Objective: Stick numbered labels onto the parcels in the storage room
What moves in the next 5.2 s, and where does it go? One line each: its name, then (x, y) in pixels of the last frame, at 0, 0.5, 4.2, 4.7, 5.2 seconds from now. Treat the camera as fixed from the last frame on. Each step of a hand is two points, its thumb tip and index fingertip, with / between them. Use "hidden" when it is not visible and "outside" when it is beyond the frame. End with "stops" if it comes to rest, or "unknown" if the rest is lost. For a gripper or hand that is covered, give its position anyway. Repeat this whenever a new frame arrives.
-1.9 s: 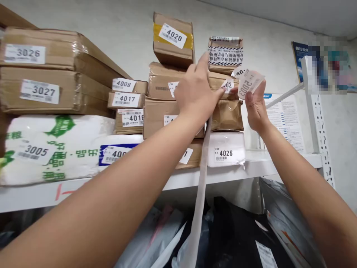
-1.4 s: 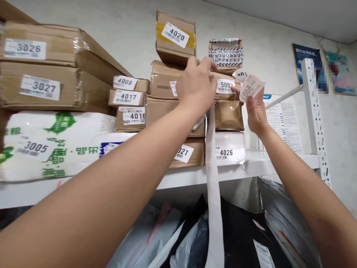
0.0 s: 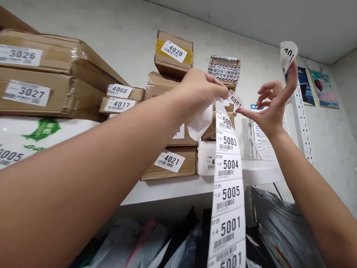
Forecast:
strip of numbered labels: (229, 186) (210, 187) outside outside outside
white label 5003: (235, 101) (235, 102) (218, 80) hidden hidden
white label 5001: (288, 54) (286, 59) outside outside hidden
white label 5002: (225, 121) (213, 126) outside outside hidden
white label 5003: (228, 141) (213, 149) hidden hidden hidden
white label 5004: (229, 166) (211, 175) hidden hidden hidden
white label 5005: (229, 195) (207, 207) hidden hidden hidden
white label 5001: (228, 229) (203, 242) hidden hidden hidden
right hand: (234, 111)/(294, 59) (239, 111)/(296, 63) outside outside unknown

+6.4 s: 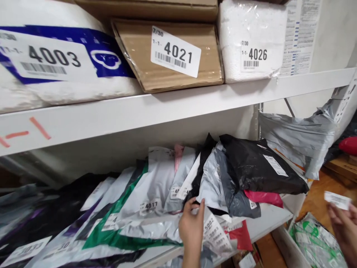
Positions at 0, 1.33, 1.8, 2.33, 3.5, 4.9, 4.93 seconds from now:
strip of numbered labels: (215, 232) (252, 226) (253, 224) (254, 223) (252, 227) (209, 237) (207, 239)
white label 5001: hidden (264, 246) (229, 215) (212, 203) (210, 199) hidden hidden
white label 5002: (209, 225) (251, 224) hidden hidden hidden (209, 235) (207, 239)
light grey mailer bag: (213, 182) (230, 162) (231, 161) (231, 160) (229, 163) (220, 183) (219, 182)
dark grey mailer bag: (237, 194) (252, 181) (251, 180) (249, 179) (250, 182) (245, 190) (244, 191)
left hand: (202, 202)/(196, 201) (251, 197)/(243, 178) unknown

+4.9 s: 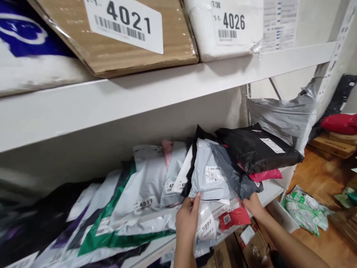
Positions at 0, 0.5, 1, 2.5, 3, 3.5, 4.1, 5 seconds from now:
strip of numbered labels: (206, 225) (222, 242) (218, 238) (250, 224) (258, 216) (262, 225) (268, 209) (282, 215)
white label 5002: (206, 225) (219, 233) (210, 213) (204, 185) stops
white label 5003: (208, 234) (211, 232) (215, 229) (247, 205) (253, 197) (245, 190) (247, 185) (247, 185)
white label 5004: hidden hidden (219, 243) (248, 217) (256, 213) (259, 215) (265, 196) (250, 172)
white label 5005: hidden hidden (222, 253) (249, 230) (261, 227) (264, 230) (268, 209) hidden
left hand: (197, 198)/(195, 208) (213, 231)/(203, 217) (204, 220)/(208, 235) (246, 209)/(247, 216) (247, 199)/(247, 212) (250, 214)/(251, 224) (262, 197)/(264, 195) (264, 199)/(266, 204)
right hand: (237, 198)/(236, 202) (216, 228)/(220, 228) (213, 211)/(212, 212) (251, 205)/(249, 203) (254, 192)/(255, 196) (242, 192)/(239, 187) (267, 195)/(263, 194) (251, 170)/(254, 172)

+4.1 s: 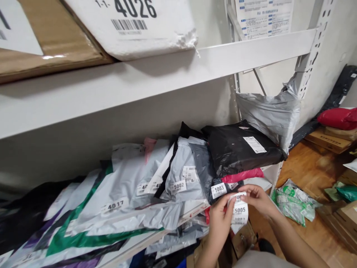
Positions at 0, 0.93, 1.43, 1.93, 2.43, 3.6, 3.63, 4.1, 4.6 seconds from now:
strip of numbered labels: (239, 211) (252, 218) (226, 197) (234, 182) (242, 192) (225, 198) (225, 198) (237, 185) (225, 218)
white label 5004: (239, 197) (231, 171) stops
white label 5005: (239, 211) hidden hidden (228, 157) (244, 177) (223, 151) (222, 152) (213, 156) (213, 156)
white label 5001: hidden hidden hidden (230, 169) (242, 191) (221, 185) (222, 186) (236, 183) hidden
dark grey mailer bag: (205, 171) (205, 171) (205, 171) (205, 171) (205, 171) (205, 171) (205, 171) (204, 159) (204, 178)
large black mailer bag: (243, 147) (243, 147) (243, 147) (243, 147) (243, 147) (243, 147) (243, 147) (242, 145) (238, 157)
left hand: (234, 199)/(238, 197) (237, 200)/(239, 205) (230, 160)/(227, 166) (225, 161)/(224, 160) (235, 181)/(234, 172) (214, 180)/(209, 196) (214, 178)/(210, 194) (219, 172)/(222, 172) (218, 200)/(217, 203)
right hand: (239, 198)/(238, 195) (232, 169)/(235, 170) (235, 170)/(232, 172) (228, 178)/(227, 179) (241, 180)/(241, 179) (222, 151)/(221, 153) (220, 153)/(220, 154) (259, 141)/(261, 137) (262, 151)/(262, 144)

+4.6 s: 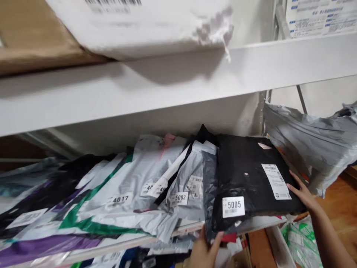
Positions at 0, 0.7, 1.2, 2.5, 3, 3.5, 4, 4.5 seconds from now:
strip of numbered labels: (223, 258) (214, 263) outside hidden hidden hidden hidden hidden
dark grey mailer bag: (210, 197) (224, 202) stops
large black mailer bag: (254, 181) (241, 164) (261, 197) stops
left hand: (219, 230)/(218, 230) (204, 245)/(199, 258) outside unknown
right hand: (286, 181)/(287, 170) (282, 191)/(288, 182) outside unknown

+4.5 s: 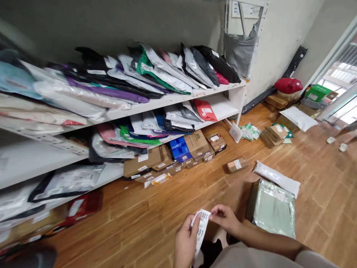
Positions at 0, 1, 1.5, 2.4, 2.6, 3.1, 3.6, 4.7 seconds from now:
strip of numbered labels: (200, 229) (210, 245) (230, 177) (219, 164) (213, 160) (213, 160) (213, 160) (219, 140)
white label 5001: (204, 216) (215, 230) (233, 169) (238, 169) (239, 169) (236, 166) hidden hidden
small flat cardboard box: (237, 165) (237, 165) (237, 165) (234, 165) (228, 161) (226, 161) (227, 161) hidden
left hand: (200, 214)/(198, 226) (214, 231)/(213, 236) (231, 170)/(231, 175) (227, 170)/(231, 163) (220, 161)/(223, 159) (218, 159)/(221, 158) (219, 159)/(221, 158) (217, 134)/(217, 139)
right hand: (208, 218)/(210, 218) (220, 231)/(220, 233) (236, 167)/(236, 172) unknown

